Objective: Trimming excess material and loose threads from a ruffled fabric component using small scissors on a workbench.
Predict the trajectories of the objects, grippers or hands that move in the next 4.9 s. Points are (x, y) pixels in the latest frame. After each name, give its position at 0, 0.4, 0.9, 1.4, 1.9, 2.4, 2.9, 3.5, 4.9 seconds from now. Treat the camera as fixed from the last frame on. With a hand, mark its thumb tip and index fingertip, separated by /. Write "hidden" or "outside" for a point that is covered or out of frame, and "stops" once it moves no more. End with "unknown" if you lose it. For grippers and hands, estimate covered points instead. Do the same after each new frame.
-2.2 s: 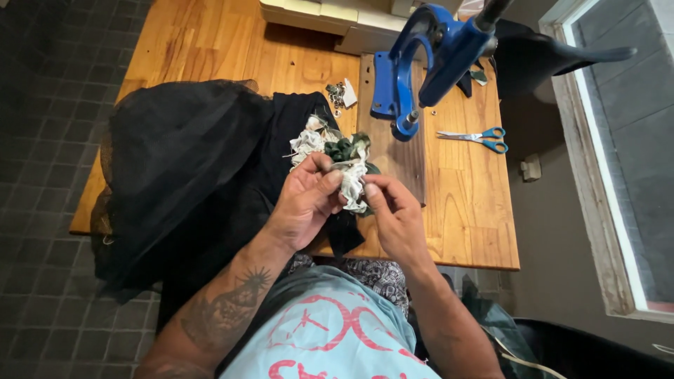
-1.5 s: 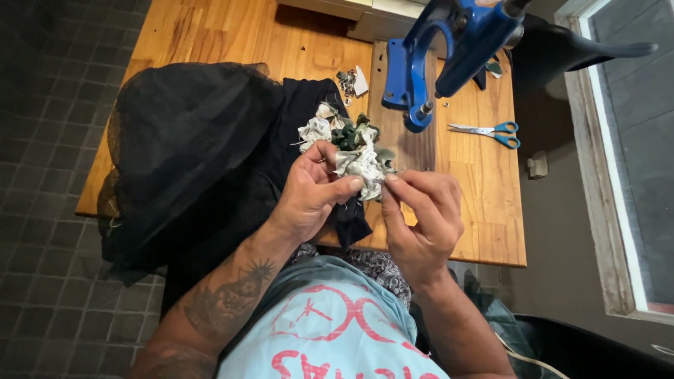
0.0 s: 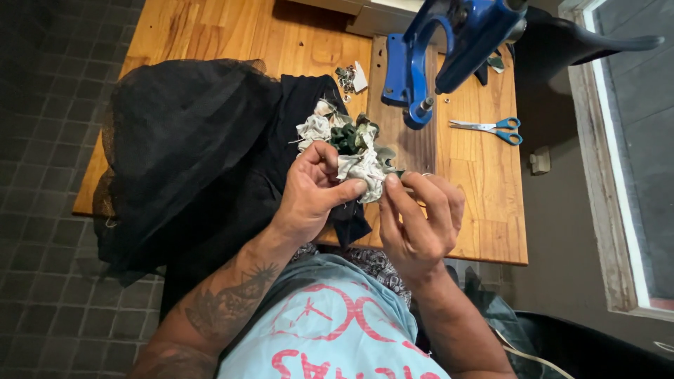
small silver scissors: (421, 176) (422, 177) (423, 175) hidden hidden hidden hidden hidden (393, 197)
left hand: (369, 184)/(338, 161) (370, 185)/(339, 162) (368, 184)/(339, 163) (370, 186)/(341, 163) (367, 185)/(339, 165) (369, 185)/(341, 165) (368, 184)/(341, 164) (360, 173)/(337, 162) (362, 180)/(338, 174)
right hand: (387, 178)/(386, 178) (389, 177)/(387, 178) (387, 179)/(386, 178) (382, 173)/(388, 169) (384, 180)/(386, 174) (377, 187)/(378, 182) (374, 185)/(374, 183) (371, 182)/(373, 180) (368, 182)/(377, 174)

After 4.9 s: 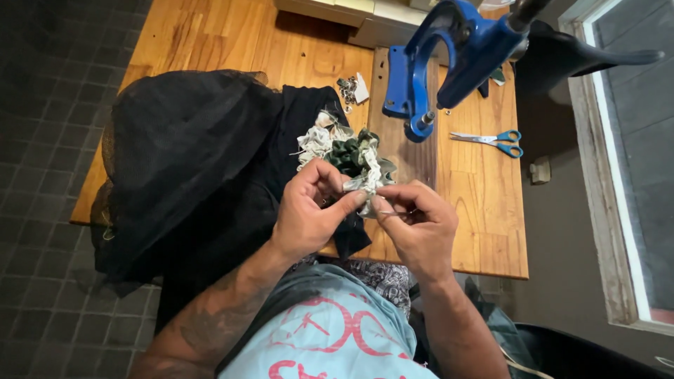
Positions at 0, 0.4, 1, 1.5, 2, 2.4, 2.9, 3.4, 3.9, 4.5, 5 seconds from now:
white and green ruffled fabric piece: (368, 177) (372, 177) (369, 185) (367, 189) (371, 188) (374, 192) (372, 173) (360, 191) (360, 207) stops
small silver scissors: (394, 214) (382, 213) (393, 220) (396, 224) (413, 219) (404, 228) (391, 240) (371, 281) (352, 311) (341, 286) (346, 238)
left hand: (362, 195)/(339, 189) (368, 199)/(348, 198) (361, 194)/(344, 182) (353, 182)/(341, 174) (358, 184)/(345, 173) (360, 190)/(382, 184) (371, 204)/(375, 191) (336, 193)/(332, 189) (331, 216)/(325, 216) (323, 218)/(318, 217) (330, 216)/(328, 213)
right hand: (369, 198)/(378, 190) (385, 187)/(382, 192) (379, 195)/(376, 189) (382, 195)/(379, 195) (403, 187)/(401, 188) (401, 191)/(398, 189) (367, 213)/(368, 209) (369, 274)/(339, 269) (336, 314)/(325, 315) (354, 299)/(337, 278) (351, 270)/(341, 248)

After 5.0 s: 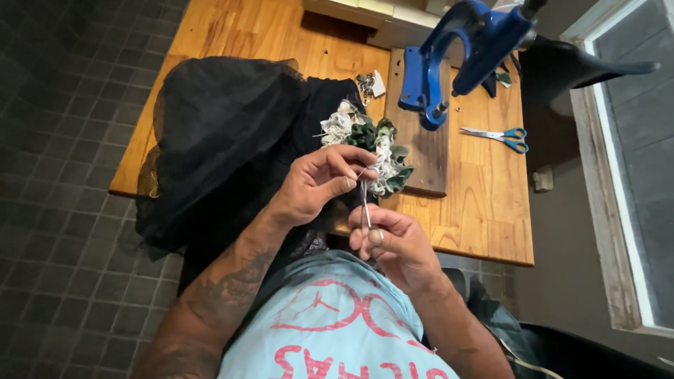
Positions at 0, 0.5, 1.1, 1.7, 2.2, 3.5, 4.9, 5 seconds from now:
white and green ruffled fabric piece: (386, 165) (386, 165) (386, 165) (400, 160) (403, 170) (391, 196) (386, 169) (385, 165)
small silver scissors: (365, 211) (373, 206) (389, 213) (395, 196) hidden hidden (389, 228) (394, 225)
left hand: (356, 182)/(354, 179) (361, 188)/(358, 183) (360, 175)/(360, 170) (378, 138)/(382, 130) (371, 114)/(359, 95) (373, 186)/(384, 156) (375, 203)/(395, 148) (372, 200)/(391, 143)
right hand: (370, 238)/(359, 221) (380, 221)/(364, 206) (382, 224)/(382, 212) (391, 191)/(394, 185) (400, 198)/(402, 197) (384, 235)/(377, 228) (384, 197)/(385, 199) (386, 197)/(385, 198)

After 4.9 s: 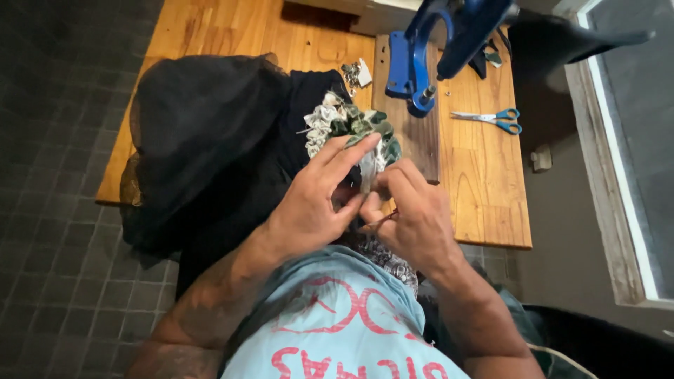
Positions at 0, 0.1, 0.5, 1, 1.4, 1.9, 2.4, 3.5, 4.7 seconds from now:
white and green ruffled fabric piece: (371, 161) (369, 157) (358, 146) (356, 136) (359, 134) (361, 136) (363, 139) stops
small silver scissors: (381, 220) (387, 216) (412, 219) (370, 202) (368, 201) (368, 202) (370, 203) (376, 204) (372, 202)
left hand: (365, 196)/(381, 137) (362, 193)/(377, 133) (354, 181)/(346, 106) (358, 171)/(336, 100) (361, 170)/(338, 102) (363, 173)/(342, 104) (364, 176)/(347, 107) (370, 181)/(355, 120) (368, 177)/(350, 115)
right hand: (375, 189)/(376, 190) (377, 188)/(376, 190) (391, 183)/(391, 183) (379, 193)/(374, 190) (373, 190)/(370, 190) (373, 188)/(369, 188) (376, 190)/(373, 191) (391, 189)/(384, 193) (377, 193)/(374, 196)

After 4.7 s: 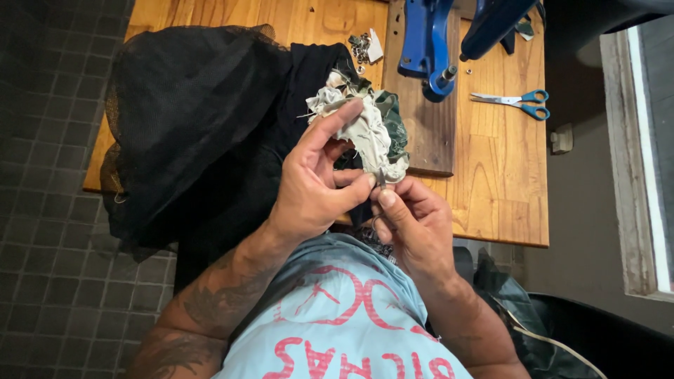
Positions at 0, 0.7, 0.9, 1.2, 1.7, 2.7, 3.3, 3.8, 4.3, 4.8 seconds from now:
small silver scissors: (378, 202) (383, 204) (384, 205) (383, 204) (384, 204) (381, 203) (380, 204) (391, 206) (402, 202) hidden
left hand: (375, 179)/(356, 105) (369, 178)/(346, 108) (372, 177)/(350, 105) (373, 178)/(351, 105) (375, 176)/(355, 105) (374, 176)/(353, 104) (374, 175)/(354, 107) (374, 179)/(360, 112) (375, 182)/(358, 115) (375, 187)/(363, 117)
right hand: (384, 193)/(381, 196) (416, 188)/(413, 190) (389, 200)/(386, 200) (387, 194)/(382, 196) (388, 192)/(381, 196) (387, 193)/(382, 195) (387, 191)/(382, 196) (400, 187)/(395, 191) (375, 182)/(390, 162) (411, 158)/(413, 163)

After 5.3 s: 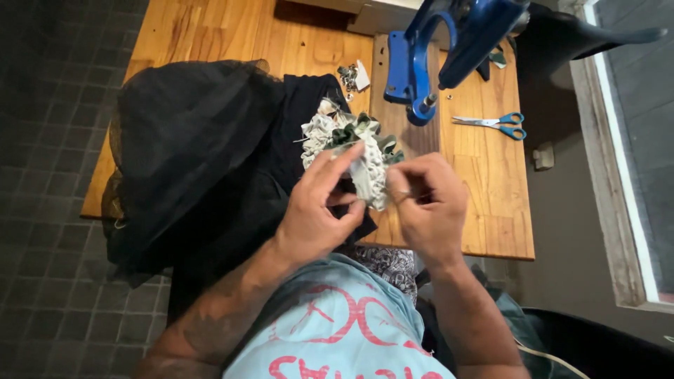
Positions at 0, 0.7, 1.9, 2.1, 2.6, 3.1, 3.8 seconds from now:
white and green ruffled fabric piece: (370, 171) (350, 152) (352, 151) (356, 151) (360, 151) (350, 151) (345, 143)
small silver scissors: hidden (381, 227) (376, 225) (367, 219) (374, 210) (388, 200) hidden
left hand: (362, 201)/(363, 143) (351, 181)/(326, 117) (357, 184)/(324, 114) (362, 182)/(328, 114) (366, 183)/(333, 115) (358, 184)/(325, 116) (337, 158)/(296, 103)
right hand: (393, 167)/(394, 166) (370, 198)/(368, 194) (372, 239)/(383, 212) (366, 234)/(373, 213) (373, 216)/(383, 196) (386, 210)/(391, 158) (396, 186)/(391, 180)

